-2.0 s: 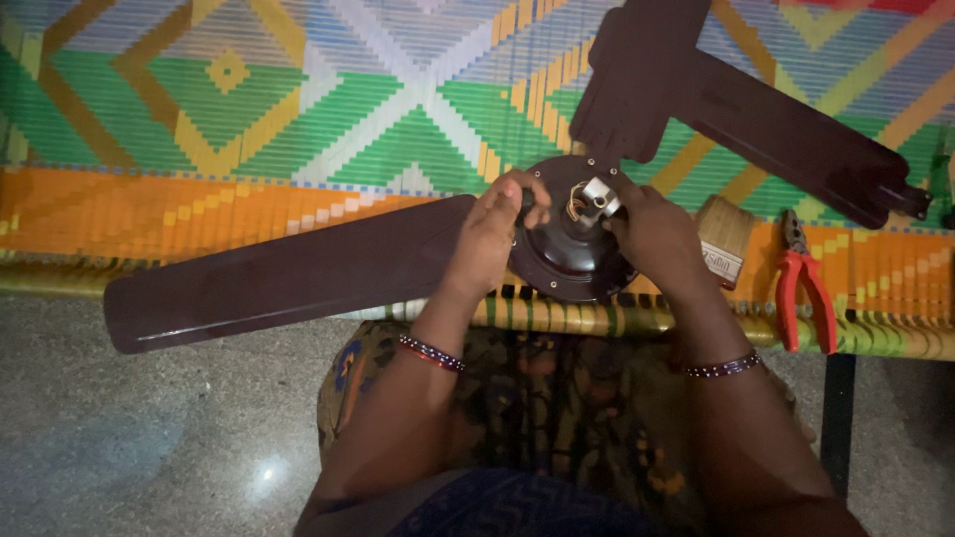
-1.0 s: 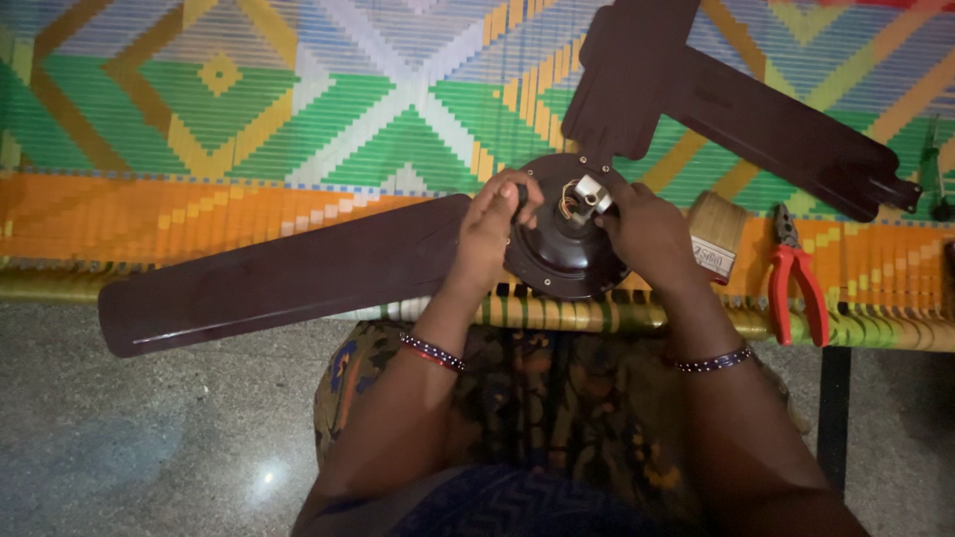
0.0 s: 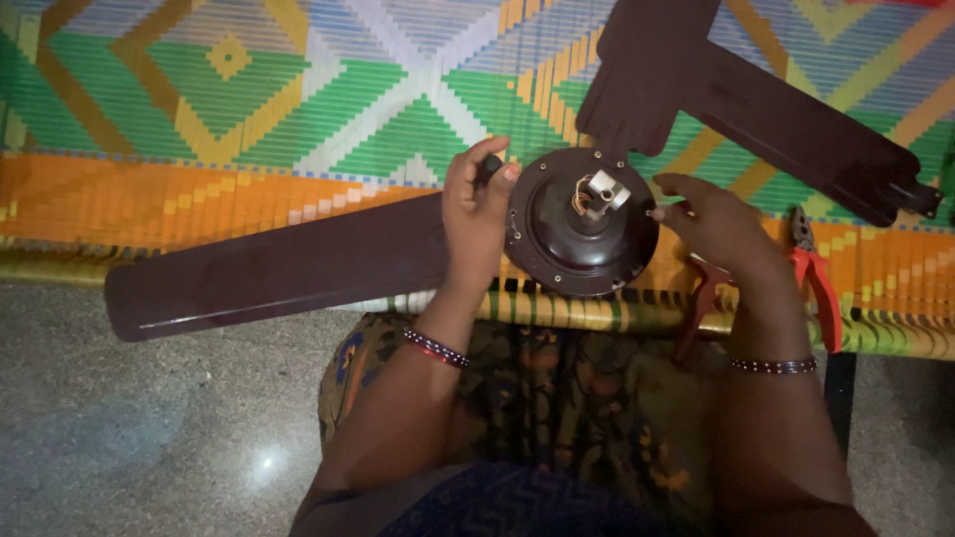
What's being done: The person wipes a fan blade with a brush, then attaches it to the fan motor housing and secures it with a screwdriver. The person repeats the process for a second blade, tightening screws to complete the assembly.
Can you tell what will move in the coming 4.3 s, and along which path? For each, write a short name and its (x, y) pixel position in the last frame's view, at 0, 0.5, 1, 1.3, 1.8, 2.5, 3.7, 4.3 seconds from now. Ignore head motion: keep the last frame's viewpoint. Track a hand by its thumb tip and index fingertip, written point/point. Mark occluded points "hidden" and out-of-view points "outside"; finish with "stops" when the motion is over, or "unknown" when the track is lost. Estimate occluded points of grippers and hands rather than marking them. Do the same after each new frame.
black-handled screwdriver: (491, 173) (489, 181) (490, 197) (495, 198) (496, 198) (525, 197) (502, 196) (500, 195)
paint brush with red handle: (710, 270) (710, 270) (710, 270) (710, 270) (728, 256) (717, 260) (776, 243) (776, 243)
left hand: (513, 166)/(507, 144) (495, 169)/(504, 172) (500, 191)/(501, 207) (501, 176)/(497, 211) (472, 159)/(485, 161) (509, 174)/(539, 194) (466, 166)/(508, 189) (463, 163)/(504, 187)
right hand: (652, 212)/(661, 180) (650, 197)/(637, 181) (643, 197)/(631, 183) (643, 202)/(634, 191) (723, 217)/(716, 198) (694, 250)/(752, 199) (688, 145)/(658, 152) (658, 164)/(660, 158)

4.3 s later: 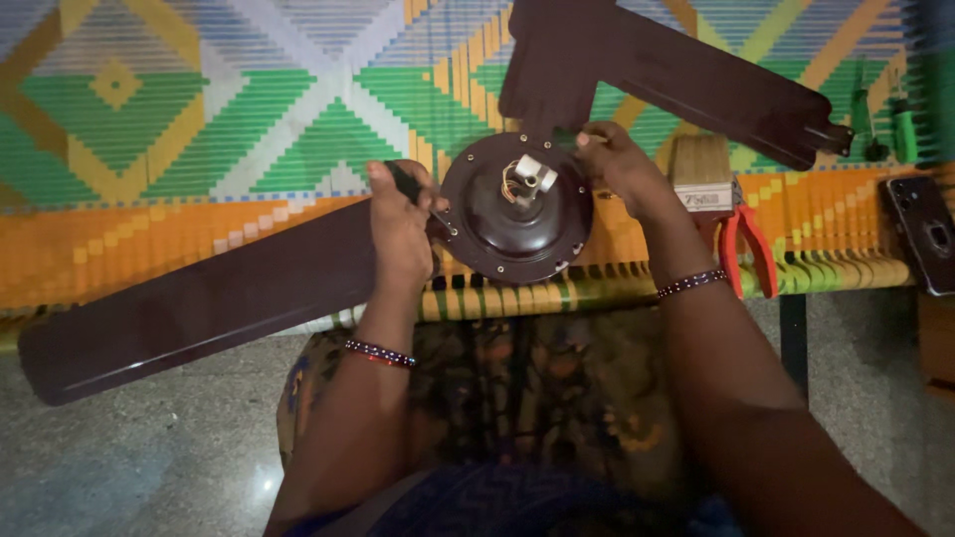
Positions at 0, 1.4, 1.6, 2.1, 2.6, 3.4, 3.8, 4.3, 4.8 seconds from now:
left hand: (367, 161)/(417, 180) (391, 154)/(428, 188) (385, 153)/(419, 194) (372, 159)/(408, 199) (385, 157)/(417, 200) (375, 151)/(400, 169) (371, 153)/(401, 175) (369, 156)/(400, 175) (363, 156)/(396, 176)
right hand: (578, 136)/(583, 129) (590, 126)/(572, 119) (589, 121)/(571, 119) (575, 138)/(587, 125) (625, 155)/(610, 172) (570, 194)/(559, 177) (604, 186)/(604, 192) (586, 206)/(590, 194) (629, 177)/(626, 165)

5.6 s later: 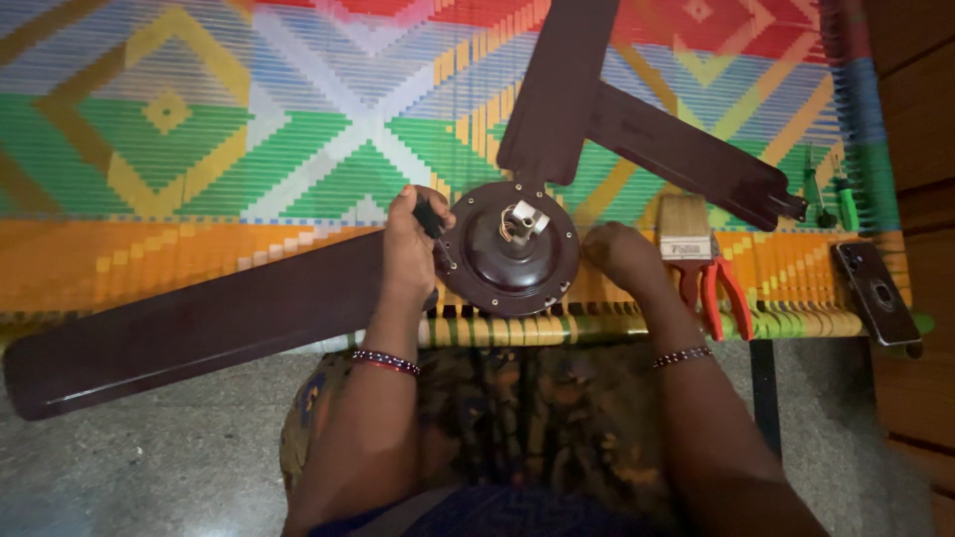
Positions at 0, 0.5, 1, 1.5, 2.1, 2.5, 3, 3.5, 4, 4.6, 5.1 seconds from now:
black-handled screwdriver: (431, 225) (430, 221) (426, 221) (428, 222) (427, 220) (427, 223) (431, 220) (448, 224) (452, 223) (431, 212) (430, 216)
left hand: (404, 189)/(433, 209) (405, 187)/(431, 206) (402, 190)/(428, 208) (400, 187)/(430, 209) (403, 189)/(431, 210) (406, 188)/(432, 211) (413, 186)/(438, 210) (441, 195)/(456, 202) (437, 201)/(466, 222) (435, 189)/(439, 188) (410, 184)/(433, 184)
right hand: (586, 249)/(592, 253) (591, 236)/(591, 224) (631, 212)/(630, 211) (635, 236)/(637, 229) (623, 231)/(630, 224) (614, 226)/(614, 221) (610, 223)/(613, 224) (640, 218)/(634, 212) (622, 227)/(622, 223) (581, 223)/(578, 219) (560, 258)/(563, 246)

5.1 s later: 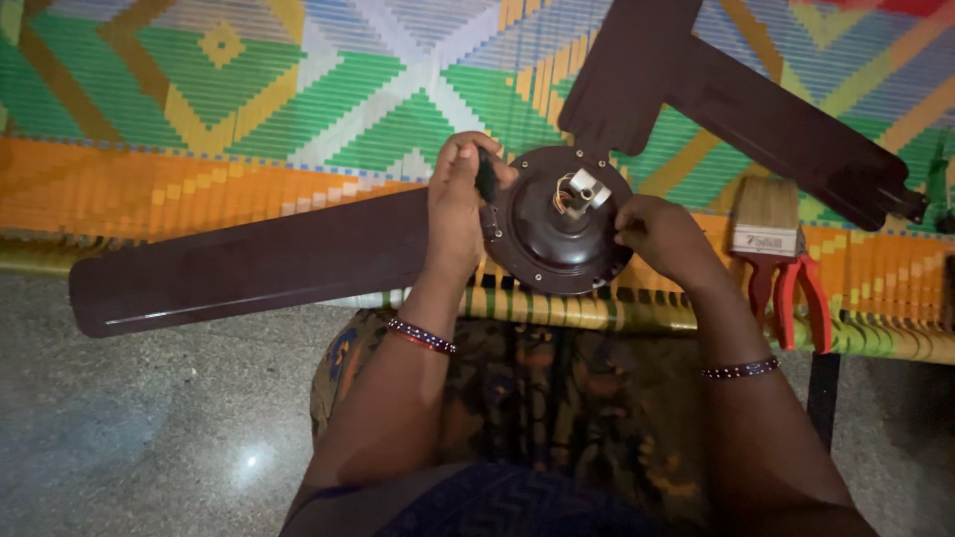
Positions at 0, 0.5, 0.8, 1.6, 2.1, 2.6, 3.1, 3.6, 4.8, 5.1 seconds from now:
black-handled screwdriver: (486, 182) (486, 189) (498, 196) (483, 168) (490, 171) (511, 182) (506, 194) (537, 231) (580, 228) (654, 169)
left hand: (469, 145)/(493, 147) (480, 161)/(494, 188) (497, 166)/(499, 208) (502, 156)/(492, 133) (507, 158)/(497, 144) (519, 166)/(534, 162) (542, 187)/(530, 184) (585, 235)/(590, 215) (481, 164)/(483, 148) (490, 193)/(499, 192)
right hand: (618, 240)/(623, 228) (618, 249)/(624, 231) (618, 248)/(625, 231) (623, 223)/(607, 218) (615, 229)/(601, 224) (602, 246)/(594, 241) (599, 231)/(591, 226) (593, 221)/(592, 218) (562, 247)/(571, 204) (638, 191)/(651, 157)

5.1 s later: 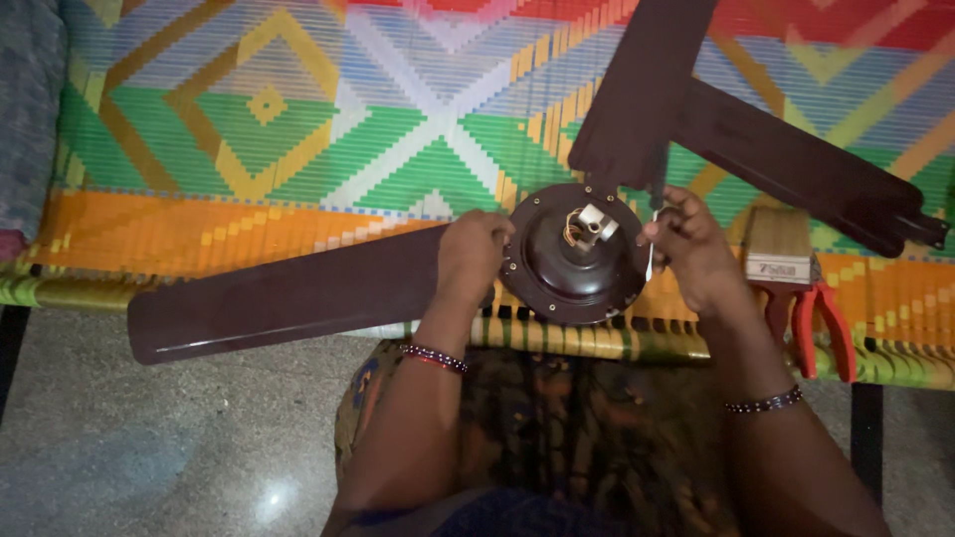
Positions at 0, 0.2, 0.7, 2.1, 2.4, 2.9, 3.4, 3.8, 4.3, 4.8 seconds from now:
black-handled screwdriver: (658, 201) (667, 196) (662, 196) (675, 208) (677, 207) (672, 210) (670, 210) (670, 213) (666, 216) (660, 220)
dark brown fan blade: (310, 292) (310, 292) (310, 292) (310, 292) (310, 292) (315, 295) (316, 295) (315, 301) (322, 309) (323, 320)
left hand: (501, 229)/(510, 227) (499, 234)/(509, 230) (501, 235)/(506, 233) (491, 225)/(504, 220) (473, 221)/(480, 210) (456, 234)/(458, 218) (460, 237)/(461, 220) (459, 240)/(464, 224) (465, 246)/(465, 229) (462, 250)/(459, 234)
right hand: (643, 223)/(655, 189) (655, 217)/(664, 195) (650, 219)/(659, 196) (647, 221)/(654, 209) (649, 221)/(655, 210) (647, 223)/(653, 212) (647, 224)/(651, 212) (645, 225)/(651, 211) (643, 231)/(647, 214) (639, 236)/(643, 219)

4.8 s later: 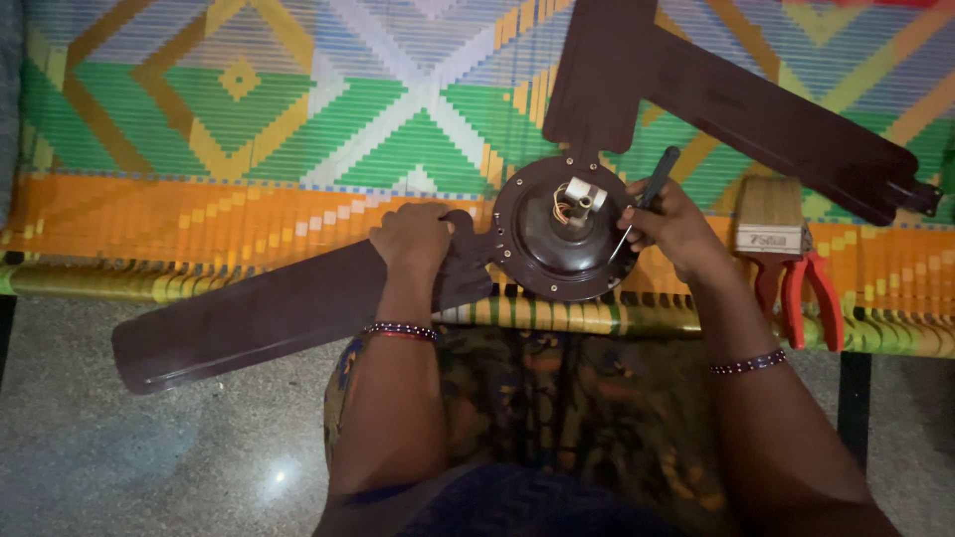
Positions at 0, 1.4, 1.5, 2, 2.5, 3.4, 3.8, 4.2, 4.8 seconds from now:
black-handled screwdriver: (651, 194) (648, 195) (648, 194) (649, 193) (649, 192) (638, 190) (616, 204) (572, 226) (559, 229)
left hand: (448, 228)/(446, 212) (482, 211)/(489, 220) (485, 210)/(494, 216) (492, 220)/(502, 228) (492, 225)/(501, 230) stops
right hand: (629, 211)/(634, 193) (627, 211)/(640, 184) (628, 211)/(644, 179) (629, 209)/(641, 180) (628, 208)/(637, 183) (626, 194)/(616, 192) (610, 214)/(612, 197) (569, 237)/(583, 209) (558, 243)/(571, 211)

